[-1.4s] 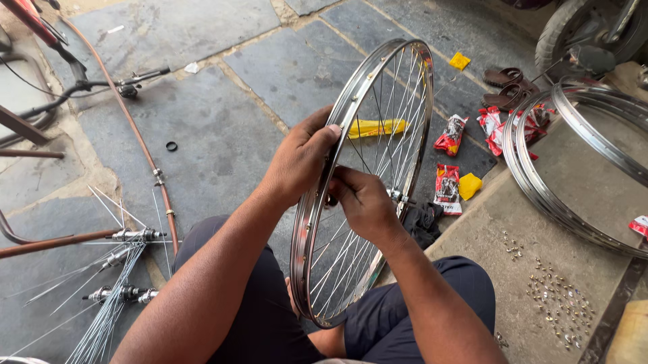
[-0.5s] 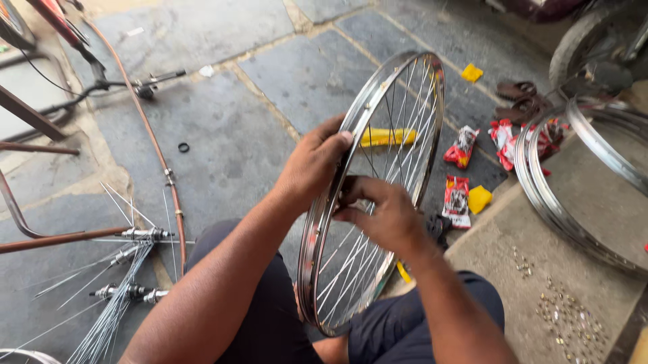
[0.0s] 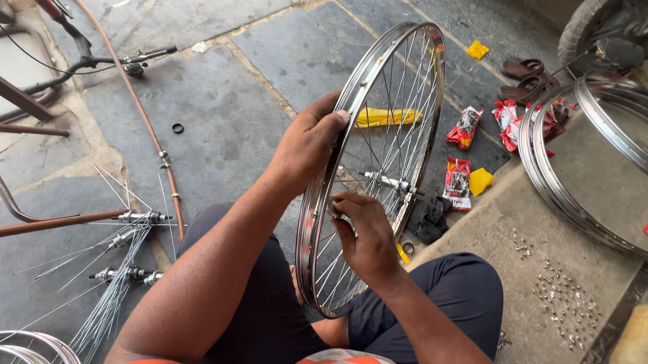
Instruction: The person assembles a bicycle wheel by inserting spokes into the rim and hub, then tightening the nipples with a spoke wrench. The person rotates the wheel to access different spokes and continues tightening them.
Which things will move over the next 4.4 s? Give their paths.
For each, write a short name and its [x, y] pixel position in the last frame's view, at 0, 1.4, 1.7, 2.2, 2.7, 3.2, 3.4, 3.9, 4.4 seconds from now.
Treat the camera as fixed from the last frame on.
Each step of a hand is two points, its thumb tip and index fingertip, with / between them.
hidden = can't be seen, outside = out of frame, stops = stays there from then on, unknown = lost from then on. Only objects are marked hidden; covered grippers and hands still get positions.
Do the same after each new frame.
chrome spoked bicycle wheel: [372, 172] [382, 179] [381, 176] [380, 193] [378, 197] [372, 197] [372, 197] [371, 191] [365, 193]
small metal spoke wrench: [342, 216] [387, 125] [362, 164] [364, 168] [380, 159] [348, 191] [350, 196] [364, 192] [379, 188]
left hand: [341, 117]/[347, 97] [355, 130]/[361, 102] [354, 123]/[362, 101] [348, 128]/[359, 106] [349, 132]/[355, 108] [349, 130]/[355, 110] [349, 128]/[356, 109] [362, 138]/[360, 106] [352, 136]/[353, 108]
right hand: [335, 219]/[340, 206] [389, 128]/[394, 124] [366, 149]/[355, 145] [343, 160]/[362, 146] [377, 163]/[382, 152] [342, 192]/[340, 181] [339, 188]/[345, 175] [374, 129]/[387, 133] [369, 168]/[374, 155]

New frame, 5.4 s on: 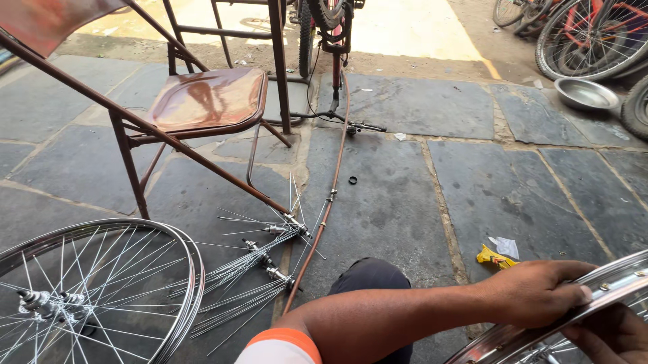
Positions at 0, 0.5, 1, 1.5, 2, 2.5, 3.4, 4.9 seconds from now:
chrome spoked bicycle wheel: [577, 329] [561, 296] [562, 346] [557, 347] [554, 348] [558, 350] [569, 340] [589, 362]
small metal spoke wrench: hidden hidden hidden [532, 333] [505, 343] [501, 346] [481, 342] [609, 323]
left hand: [588, 294]/[596, 273] [580, 282]/[591, 263] [588, 293]/[600, 274] [573, 276]/[584, 261] [575, 274]/[582, 259] [569, 273]/[578, 258] [571, 264]/[579, 252] [596, 297]/[617, 276]
right hand: [570, 322]/[575, 314] [508, 285]/[508, 278] [544, 335]/[538, 329] [510, 306]/[535, 314] [505, 343]/[509, 333] [484, 333]/[506, 330] [473, 343]/[484, 330] [589, 291]/[617, 310]

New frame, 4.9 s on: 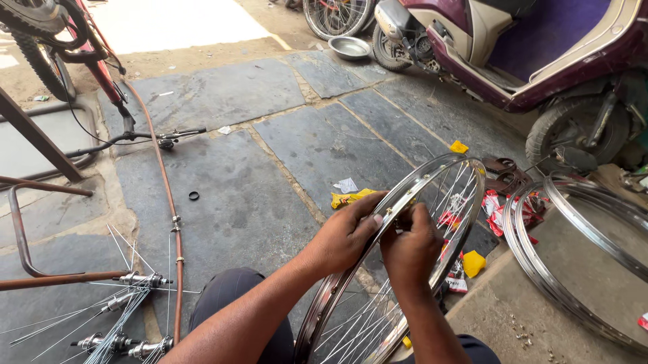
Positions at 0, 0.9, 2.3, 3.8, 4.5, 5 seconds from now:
small metal spoke wrench: [399, 229] [404, 250] [382, 256] [384, 265] [356, 286] hidden
right hand: [381, 212]/[399, 216] [402, 241]/[408, 234] [368, 240]/[379, 241] [372, 258]/[377, 253] [342, 295]/[352, 279] [381, 225]/[389, 223]

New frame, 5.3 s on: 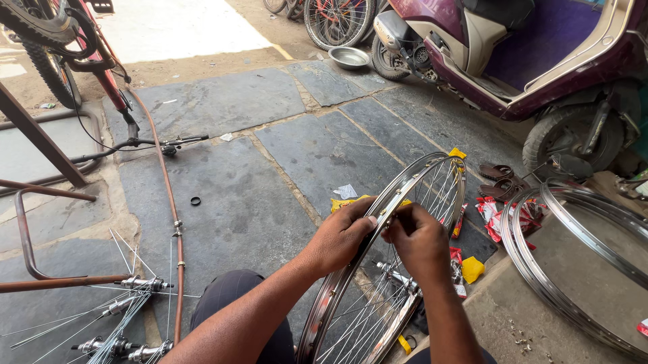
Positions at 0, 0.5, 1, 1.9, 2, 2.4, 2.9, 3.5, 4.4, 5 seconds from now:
small metal spoke wrench: hidden hidden [375, 252] [365, 267] [368, 271] [352, 269] [354, 293] [344, 301] [336, 318] [351, 298]
left hand: [371, 222]/[380, 202] [368, 221]/[375, 200] [365, 219]/[374, 201] [363, 215]/[370, 194] [362, 216]/[367, 196] [359, 217]/[365, 197] [358, 216]/[363, 194] [362, 222]/[371, 200] [362, 221]/[368, 201] [367, 222]/[369, 202]
right hand: [394, 219]/[394, 217] [377, 236]/[370, 229] [360, 241]/[372, 239] [359, 269]/[353, 254] [351, 275]/[352, 252] [339, 265]/[353, 264] [341, 286]/[346, 273] [329, 290]/[338, 280] [327, 315]/[325, 309] [345, 288]/[350, 281]

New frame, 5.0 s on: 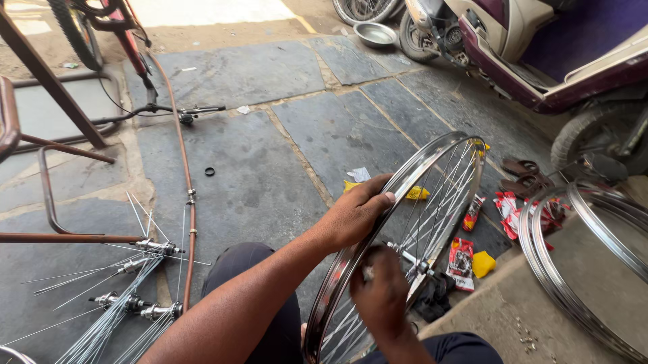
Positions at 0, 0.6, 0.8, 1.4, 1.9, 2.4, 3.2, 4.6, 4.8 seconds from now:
chrome spoked bicycle wheel: [397, 251] [399, 248] [395, 247] [403, 252] [409, 243] [405, 249] [398, 247] [403, 228] [401, 229]
small metal spoke wrench: [368, 272] [394, 243] [394, 245] [392, 252] hidden hidden [381, 269] hidden [349, 271]
left hand: [390, 198]/[394, 178] [386, 193]/[394, 178] [390, 196]/[398, 182] [391, 197]/[399, 182] [396, 196]/[402, 179] [398, 198]/[401, 180] [389, 195]/[396, 179] [383, 184]/[390, 167] [381, 180]/[388, 165]
right hand: [362, 262]/[368, 255] [398, 228]/[401, 220] [388, 227]/[383, 222] [374, 244]/[391, 234] [377, 223]/[393, 215] [390, 239]/[384, 227] [378, 255]/[385, 249] [348, 263]/[341, 261] [342, 283]/[344, 260]

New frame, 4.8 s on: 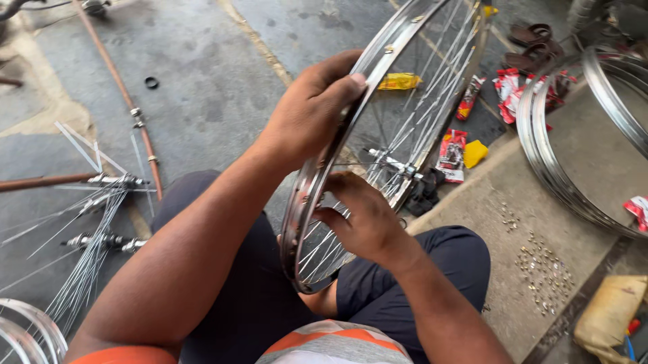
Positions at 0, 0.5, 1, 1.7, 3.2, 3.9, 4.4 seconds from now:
chrome spoked bicycle wheel: [387, 142] [385, 147] [384, 155] [394, 154] [540, 74] [588, 94] [588, 94]
small metal spoke wrench: [326, 201] [316, 198] [299, 225] [291, 226] [546, 218] [607, 344] [529, 339]
left hand: [361, 77]/[369, 53] [344, 77]/[362, 61] [343, 81]/[354, 67] [358, 115]/[361, 74] [465, 121]/[459, 119] [492, 137]/[484, 135] outside
right hand: [319, 214]/[319, 189] [317, 194]/[326, 187] [296, 226]/[294, 212] [299, 249]/[293, 222] [533, 212]/[548, 223] [601, 334]/[609, 344] [527, 337]/[533, 346]

